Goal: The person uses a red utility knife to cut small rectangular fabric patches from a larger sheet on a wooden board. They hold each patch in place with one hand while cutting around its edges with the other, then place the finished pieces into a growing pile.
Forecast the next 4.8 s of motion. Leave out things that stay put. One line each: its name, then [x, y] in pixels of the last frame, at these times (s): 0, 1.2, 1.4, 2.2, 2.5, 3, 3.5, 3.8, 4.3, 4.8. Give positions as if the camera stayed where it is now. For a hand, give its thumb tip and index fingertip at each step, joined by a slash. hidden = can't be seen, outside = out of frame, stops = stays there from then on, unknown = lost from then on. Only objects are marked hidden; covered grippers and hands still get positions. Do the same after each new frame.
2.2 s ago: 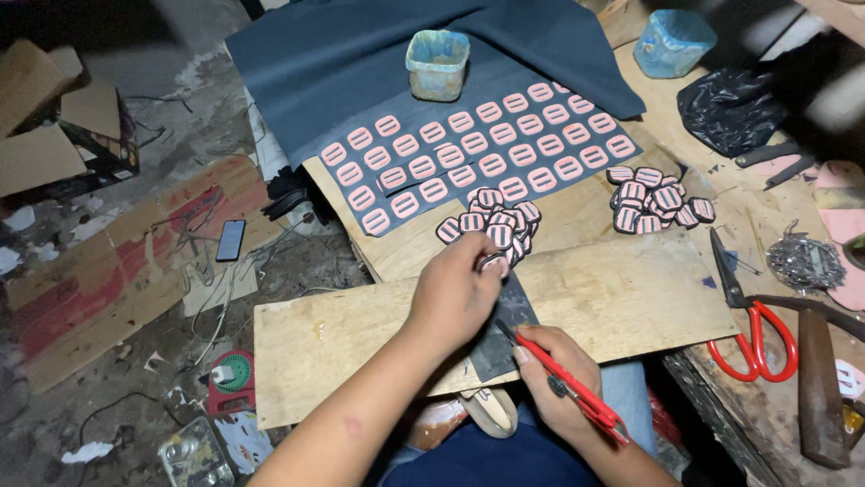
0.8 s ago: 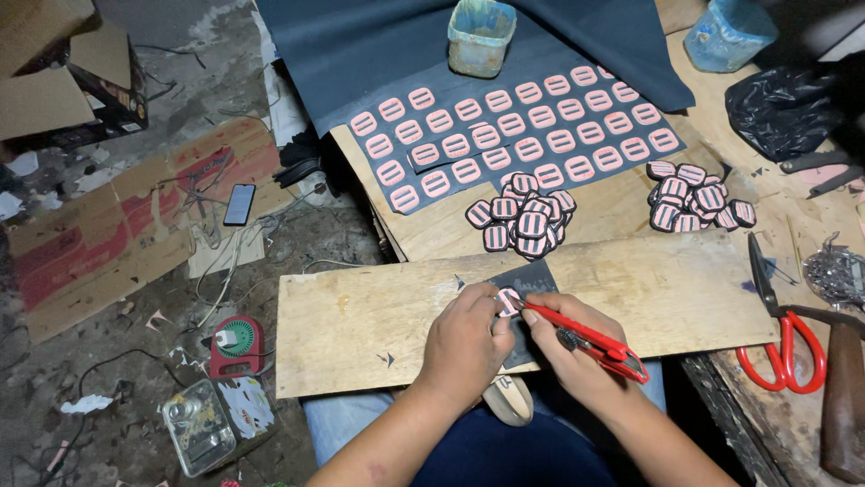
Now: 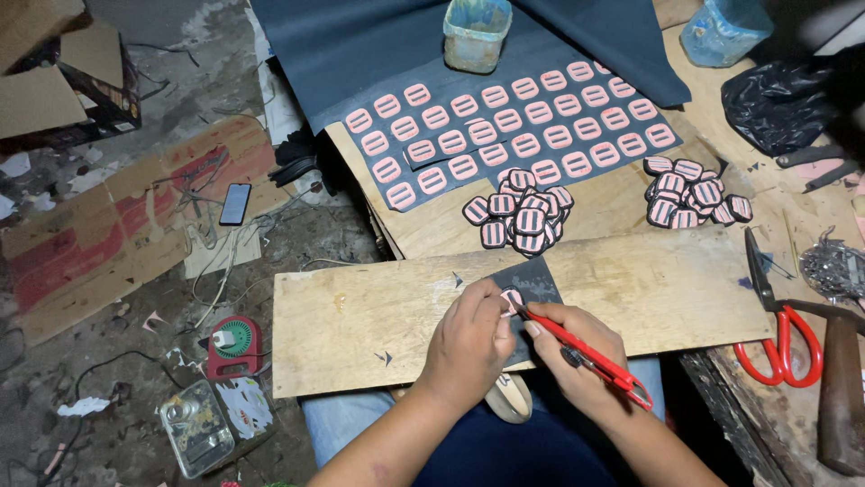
red utility knife: [587, 354] [565, 357] [570, 356] [589, 355] [579, 363] [626, 348] [609, 336] [599, 350] [602, 351] [617, 336]
pink and black fabric patch: [511, 302] [509, 300] [508, 300] [511, 301] [513, 301] [514, 298] [568, 199] [531, 206] stops
pink and black fabric patch: hidden hidden hidden hidden hidden hidden hidden hidden [649, 189] [448, 295]
left hand: [506, 324]/[506, 305] [503, 321]/[501, 307] [505, 322]/[501, 309] [494, 305]/[488, 278] [497, 301]/[482, 282] [503, 298]/[497, 280] [559, 186]/[563, 178] [661, 209]/[657, 174] [654, 212]/[642, 191] [454, 316]/[448, 282]
right hand: [534, 330]/[535, 309] [518, 327]/[524, 311] [519, 324]/[523, 306] [534, 330]/[535, 310] [528, 336]/[531, 316] [570, 320]/[574, 299] [564, 314]/[561, 299] [554, 322]/[552, 308] [555, 325]/[554, 307] [567, 311]/[568, 294]

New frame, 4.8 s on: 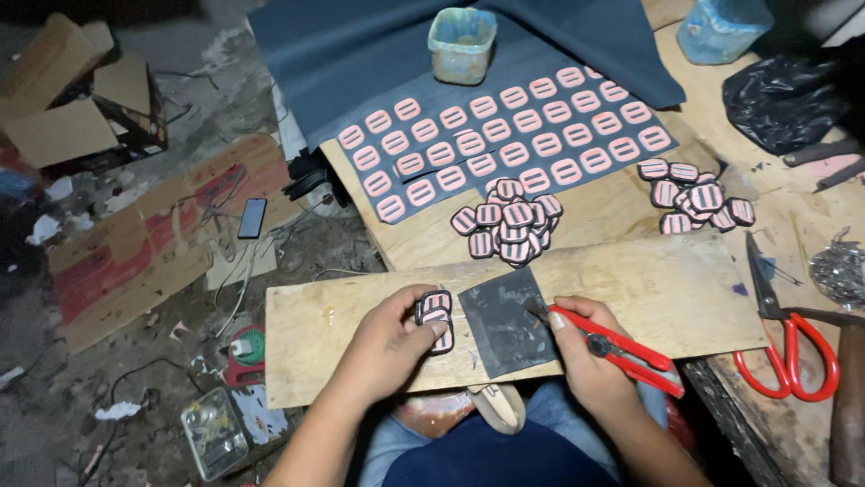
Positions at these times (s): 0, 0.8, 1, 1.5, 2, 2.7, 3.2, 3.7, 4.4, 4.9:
red utility knife: [611, 346] [624, 339] [601, 351] [586, 349] [580, 355] [577, 365] [546, 381] [575, 388] [612, 380] [607, 371]
pink and black fabric patch: [435, 306] [504, 315] [502, 317] [501, 316] [503, 316] [502, 317] [503, 315] [504, 317] [508, 290] [508, 210]
left hand: [441, 327]/[436, 293] [499, 321]/[493, 308] [500, 341]/[495, 320] [500, 340]/[496, 318] [500, 338]/[496, 315] [499, 343]/[495, 324] [496, 341]/[494, 324] [492, 330]/[488, 300] [502, 295]/[498, 281] [429, 297]/[425, 280]
right hand: [558, 321]/[561, 303] [572, 312]/[572, 294] [546, 326]/[551, 303] [535, 324]/[538, 302] [525, 329]/[527, 313] [523, 335]/[529, 313] [507, 342]/[509, 325] [522, 354]/[529, 333] [563, 345]/[564, 323] [560, 339]/[559, 319]

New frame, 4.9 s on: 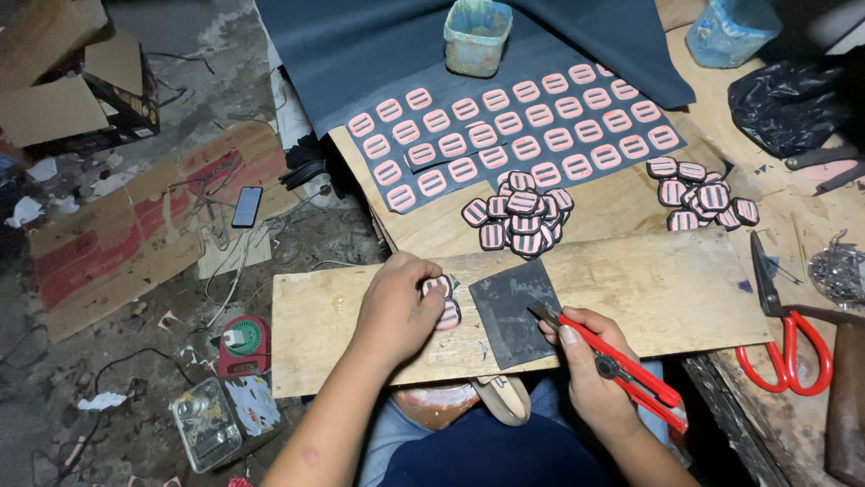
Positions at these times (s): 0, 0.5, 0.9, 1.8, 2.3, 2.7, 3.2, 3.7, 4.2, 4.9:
red utility knife: [615, 365] [624, 357] [625, 353] [594, 348] [610, 351] [591, 358] [565, 369] [582, 378] [623, 370] [618, 362]
pink and black fabric patch: [437, 287] [447, 276] [518, 313] [519, 309] [521, 311] [517, 308] [516, 305] [525, 307] [523, 306] [489, 213]
left hand: [440, 288]/[436, 270] [448, 287]/[445, 263] [512, 335]/[502, 314] [516, 333]/[510, 314] [518, 335]/[513, 313] [512, 332]/[507, 317] [509, 329]/[506, 314] [514, 331]/[514, 306] [515, 329]/[511, 306] [466, 248]/[469, 240]
right hand: [570, 332]/[568, 313] [577, 326]/[571, 306] [578, 320]/[572, 303] [542, 319]/[545, 302] [550, 325]/[549, 313] [538, 326]/[544, 307] [521, 334]/[527, 314] [532, 344]/[539, 323] [568, 335]/[572, 315] [573, 330]/[571, 312]

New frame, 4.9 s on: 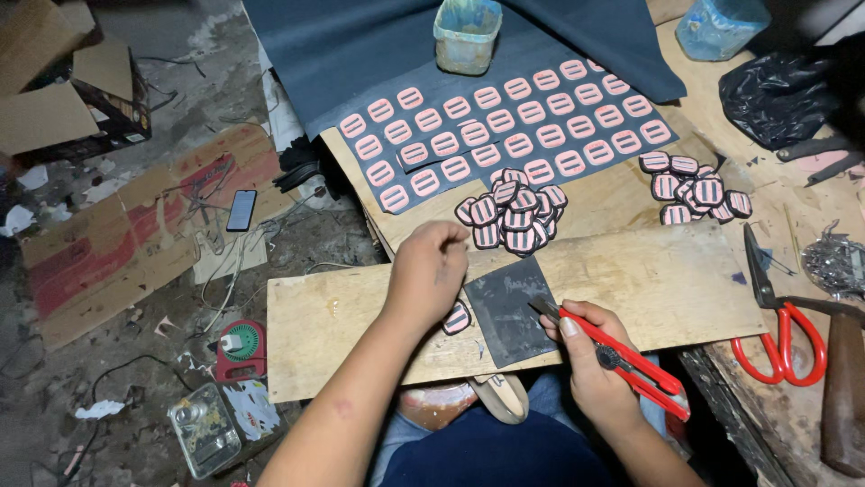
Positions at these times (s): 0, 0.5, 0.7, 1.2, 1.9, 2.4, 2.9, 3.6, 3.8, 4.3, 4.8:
red utility knife: [616, 357] [624, 347] [628, 340] [597, 340] [589, 343] [605, 354] [603, 367] [583, 365] [573, 367] [570, 375] [575, 379]
pink and black fabric patch: [456, 318] [487, 315] [511, 315] stops
left hand: [460, 247]/[464, 238] [477, 319]/[478, 298] [506, 319]/[498, 292] [509, 330]/[505, 307] [507, 334]/[504, 313] [511, 336]/[511, 320] [510, 336]/[507, 315] [508, 331]/[499, 303] [509, 331]/[498, 307] [509, 332]/[501, 308] [505, 319]/[498, 302]
right hand: [571, 326]/[568, 308] [576, 318]/[569, 301] [580, 312]/[573, 295] [549, 314]/[546, 296] [536, 317]/[536, 302] [546, 328]/[543, 315] [547, 341]/[548, 321] [529, 333]/[535, 312] [523, 336]/[530, 314] [523, 343]/[526, 324] [529, 343]/[536, 324]

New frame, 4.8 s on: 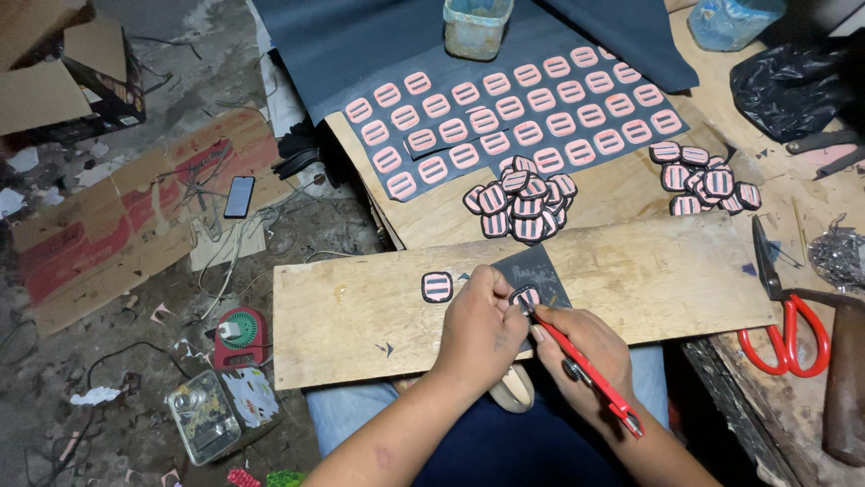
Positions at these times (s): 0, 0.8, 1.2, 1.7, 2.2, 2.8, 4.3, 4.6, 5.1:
red utility knife: [584, 369] [616, 377] [616, 364] [614, 356] [624, 349] [597, 331] [600, 353] [606, 353] [589, 353]
pink and black fabric patch: [524, 299] [523, 289] [530, 211] stops
pink and black fabric patch: [437, 287] [437, 287] [437, 286] [437, 285] [511, 292] stops
left hand: [513, 308]/[506, 292] [513, 296]/[512, 277] [464, 228]/[466, 210] [438, 292]/[435, 260] [505, 293]/[491, 283] [511, 319]/[509, 301] [518, 313]/[515, 301] [503, 301]/[504, 286] [508, 293]/[506, 291]
right hand: [537, 332]/[545, 314] [566, 333]/[574, 313] [567, 329]/[574, 308] [567, 323]/[571, 303] [575, 318]/[575, 300] [547, 305]/[548, 285] [547, 325]/[549, 309] [551, 324]/[554, 305] [536, 320]/[543, 300]

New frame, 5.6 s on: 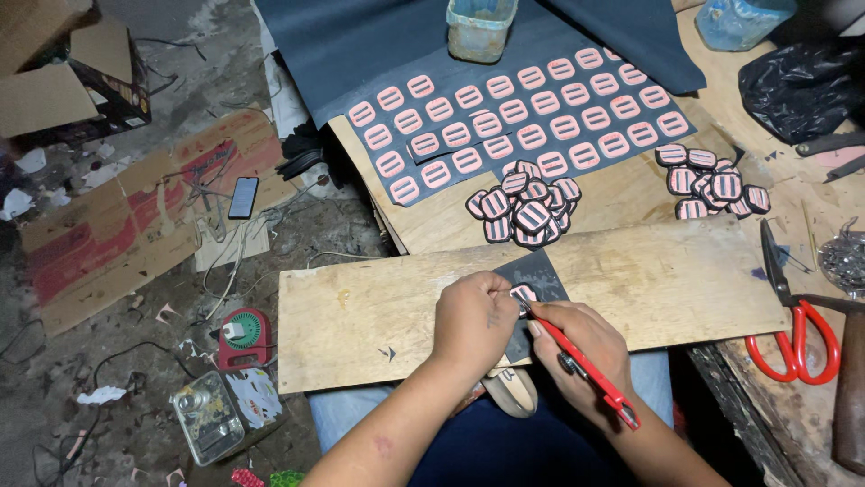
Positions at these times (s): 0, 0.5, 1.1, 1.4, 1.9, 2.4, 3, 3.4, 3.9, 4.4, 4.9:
red utility knife: [584, 367] [578, 366] [607, 369] [592, 371] [590, 368] [617, 355] [602, 365] [593, 370] [609, 336] [608, 333] [599, 330]
pink and black fabric patch: [523, 298] [522, 300] [528, 305] [527, 300] [530, 304] [537, 223] [534, 214] stops
pink and black fabric patch: hidden hidden hidden hidden hidden hidden hidden [684, 188] [506, 297] [512, 311] [515, 299]
left hand: [504, 297]/[508, 297] [520, 320]/[508, 299] [510, 314]/[510, 283] [516, 305]/[520, 289] [515, 309]/[517, 296] [520, 227]/[517, 213] [676, 217]/[676, 206] [687, 203]/[684, 190] [496, 298]/[496, 284] [509, 325]/[507, 304] [510, 323]/[507, 306]
right hand: [535, 328]/[540, 308] [531, 326]/[539, 310] [551, 338]/[555, 315] [542, 339]/[548, 317] [544, 339]/[544, 318] [570, 322]/[575, 302] [555, 329]/[558, 310] [552, 326]/[558, 309] [562, 308]/[566, 291] [555, 305]/[547, 285] [551, 304]/[548, 286]

